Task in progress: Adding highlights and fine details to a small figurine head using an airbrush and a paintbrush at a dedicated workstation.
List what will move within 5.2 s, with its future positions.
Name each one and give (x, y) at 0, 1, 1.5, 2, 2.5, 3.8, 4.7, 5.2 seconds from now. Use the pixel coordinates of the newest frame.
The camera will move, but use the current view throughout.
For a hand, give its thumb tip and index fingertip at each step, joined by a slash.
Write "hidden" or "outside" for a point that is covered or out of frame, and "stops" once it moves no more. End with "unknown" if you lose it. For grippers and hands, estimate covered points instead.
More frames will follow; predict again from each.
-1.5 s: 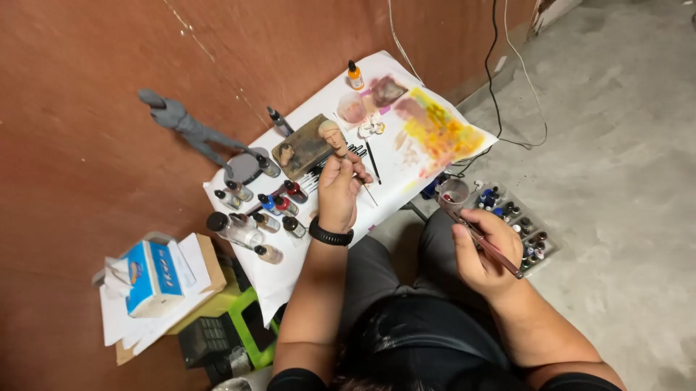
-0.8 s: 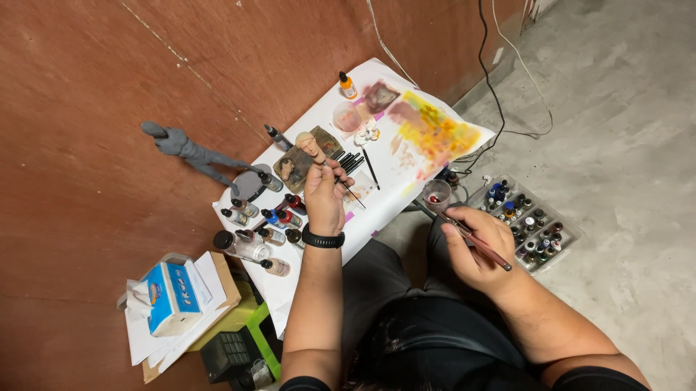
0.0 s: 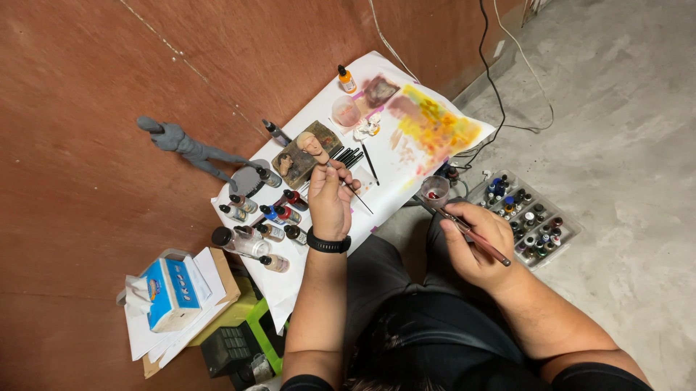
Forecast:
flesh-colored figurine head on a stick: (311, 146) (320, 155) (350, 169) (366, 173) (371, 170) (372, 172) stops
red-handled airbrush with clear cup: (460, 225) (467, 226) (459, 238) (431, 232) (432, 228) (435, 226) (447, 221) (455, 226)
left hand: (330, 167)/(338, 165) (339, 176)/(347, 176) (368, 191)/(378, 193) (388, 199)/(393, 197) (391, 198)/(395, 197) (390, 200)/(397, 200) (389, 196)/(396, 198) (386, 194)/(397, 195)
right hand: (445, 218)/(450, 208) (452, 218)/(456, 207) (435, 231)/(441, 220) (410, 227)/(414, 214) (407, 223)/(416, 208) (414, 221)/(423, 211) (427, 220)/(435, 207) (435, 221)/(444, 207)

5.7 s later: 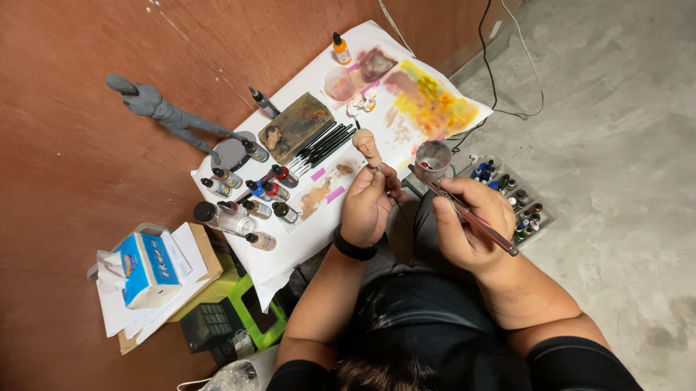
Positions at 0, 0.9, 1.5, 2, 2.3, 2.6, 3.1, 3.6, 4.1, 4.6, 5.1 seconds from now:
red-handled airbrush with clear cup: (458, 202) (443, 205) stops
left hand: (380, 171)/(389, 173) (388, 179)/(396, 185) stops
right hand: (438, 196)/(448, 184) (423, 197)/(433, 187) (421, 197)/(429, 189) (420, 198)/(427, 188) (420, 197)/(427, 189) (422, 196)/(432, 186) (423, 196)/(437, 179) (423, 196)/(436, 184) (425, 197)/(438, 186) (422, 192)/(434, 178) (419, 198)/(432, 186)

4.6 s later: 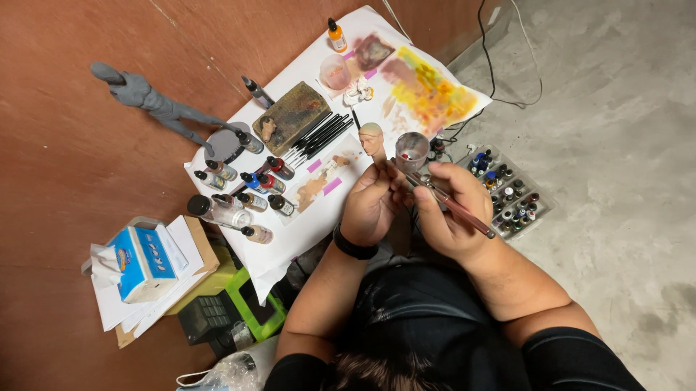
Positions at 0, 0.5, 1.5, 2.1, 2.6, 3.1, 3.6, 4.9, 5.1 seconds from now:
red-handled airbrush with clear cup: (437, 192) (435, 195) (437, 194) (437, 190) (433, 191) (437, 190) (440, 198) (418, 181) (415, 183)
right hand: (418, 183)/(430, 168) (415, 189)/(429, 177) (419, 183)/(427, 171) (418, 181)/(430, 170) (414, 181)/(422, 170) (421, 182)/(433, 170) (422, 190)/(434, 176) (400, 174)/(406, 166) (399, 175)/(405, 164)

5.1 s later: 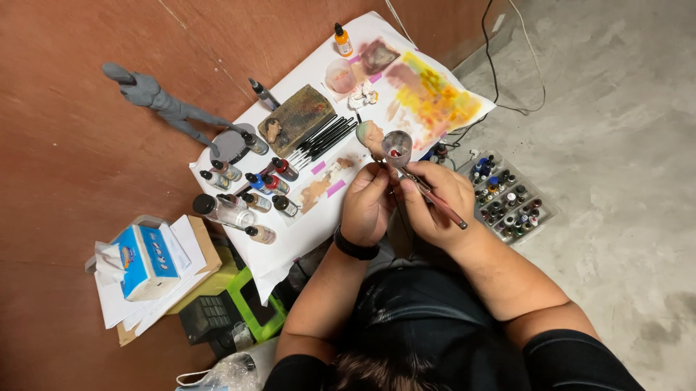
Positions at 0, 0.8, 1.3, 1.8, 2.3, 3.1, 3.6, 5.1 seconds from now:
red-handled airbrush with clear cup: (421, 186) (429, 189) (429, 194) (430, 195) (426, 192) (430, 194) (432, 198) (423, 196)
right hand: (405, 177)/(411, 166) (413, 182)/(422, 172) (412, 186)/(419, 176) (410, 186)/(419, 175) (408, 183)/(415, 175) (410, 186)/(418, 178) (416, 189)/(426, 178) (407, 187)/(413, 175)

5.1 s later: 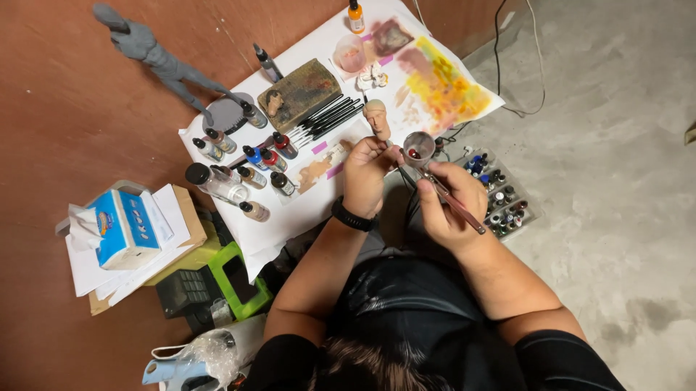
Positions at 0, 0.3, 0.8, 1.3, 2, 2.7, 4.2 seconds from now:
flesh-colored figurine head on a stick: (376, 117) (378, 116) (339, 80) (280, 12) (274, 6) (272, 8) (379, 166)
red-handled airbrush with clear cup: (438, 188) (432, 189) (467, 191) (491, 200) (475, 211) (478, 211) (454, 222)
left hand: (399, 146)/(390, 149) (396, 144)/(387, 148) (361, 106)/(353, 108) (306, 41)/(299, 44) (300, 32)/(293, 36) (297, 34)/(289, 39) (408, 205)/(398, 204)
right hand: (422, 177)/(431, 165) (415, 179)/(419, 169) (453, 185)/(460, 172) (480, 195)/(487, 184) (466, 206)/(469, 196) (467, 208)/(470, 197) (446, 221)/(437, 214)

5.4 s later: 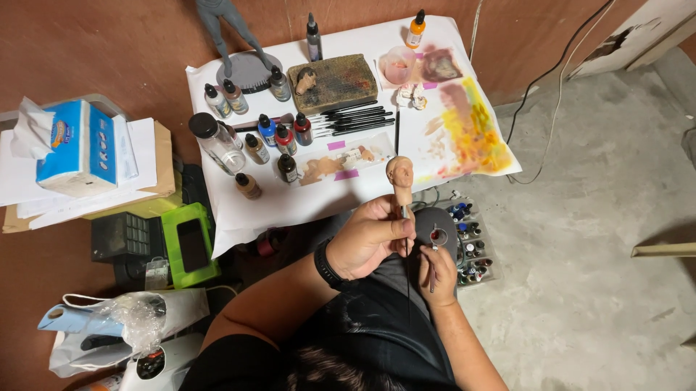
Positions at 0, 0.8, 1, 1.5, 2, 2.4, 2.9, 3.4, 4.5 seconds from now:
flesh-colored figurine head on a stick: (400, 176) (397, 173) (399, 177) (397, 176) (395, 173) (395, 173) (394, 169) (408, 183) (415, 189)
red-handled airbrush with clear cup: (434, 258) (433, 257) (432, 257) (432, 257) (432, 257) (431, 257) (458, 264) (485, 250) (445, 240)
left hand: (417, 222)/(409, 225) (417, 215)/(403, 218) (416, 217)/(402, 215) (412, 215)/(399, 213) (410, 213)/(400, 215) (409, 214)/(400, 218) (405, 210)/(398, 213) (417, 221)/(408, 225) (422, 230)/(413, 232)
right hand: (424, 251)/(421, 245) (424, 252)/(419, 247) (423, 253)/(419, 247) (423, 253)/(419, 246) (423, 253)/(419, 246) (423, 253)/(419, 247) (451, 261)/(457, 248) (472, 241)/(486, 228) (437, 230)/(448, 221)

